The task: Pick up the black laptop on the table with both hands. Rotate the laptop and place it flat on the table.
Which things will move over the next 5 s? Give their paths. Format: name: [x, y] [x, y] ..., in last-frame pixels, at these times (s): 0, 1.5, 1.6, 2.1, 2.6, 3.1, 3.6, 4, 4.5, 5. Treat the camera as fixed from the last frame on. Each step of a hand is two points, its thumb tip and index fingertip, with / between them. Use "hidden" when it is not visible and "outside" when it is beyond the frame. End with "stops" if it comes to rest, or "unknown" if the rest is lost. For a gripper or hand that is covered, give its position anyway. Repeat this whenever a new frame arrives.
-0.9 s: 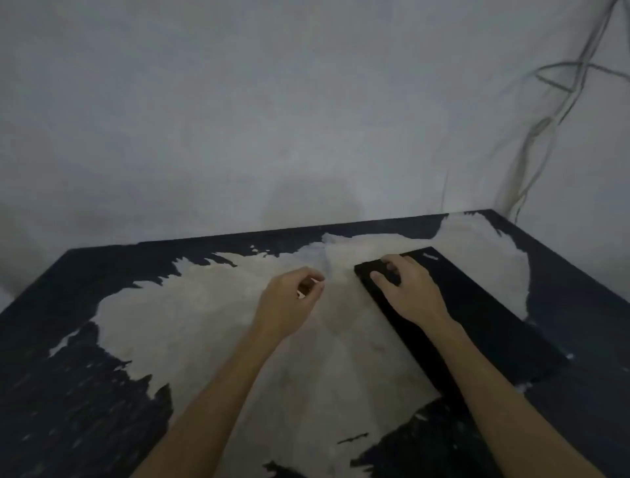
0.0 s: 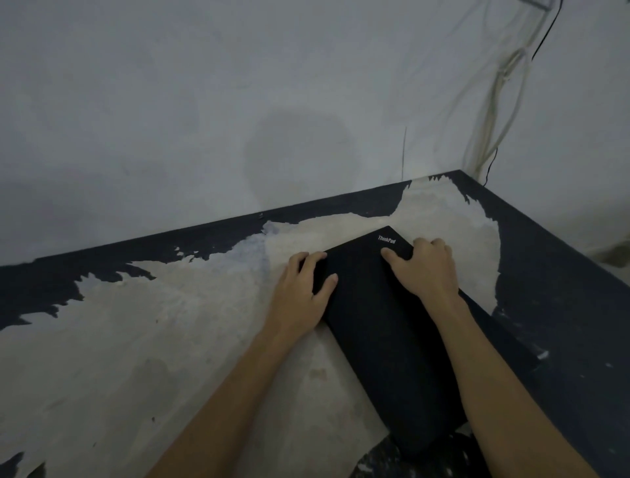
black ThinkPad laptop: [413, 325] [313, 341] [285, 340] [144, 364] [37, 461] [46, 424] [44, 328] [115, 323] [152, 312] [169, 311]
left hand: [333, 273]/[324, 253] [232, 267]/[212, 238] [207, 275]/[206, 253] [65, 256]/[103, 255] [61, 263]/[108, 267] [61, 258]/[96, 267] outside [22, 319]/[44, 308] [72, 315]/[83, 322] [91, 313]/[102, 330]
right hand: [387, 249]/[413, 259] [338, 210]/[351, 236] [321, 206]/[335, 232] [237, 205]/[258, 230] [90, 241]/[178, 254] [140, 222]/[196, 244] [198, 191]/[225, 226] [229, 232]/[244, 254] [243, 245]/[253, 263] [252, 263]/[262, 272]

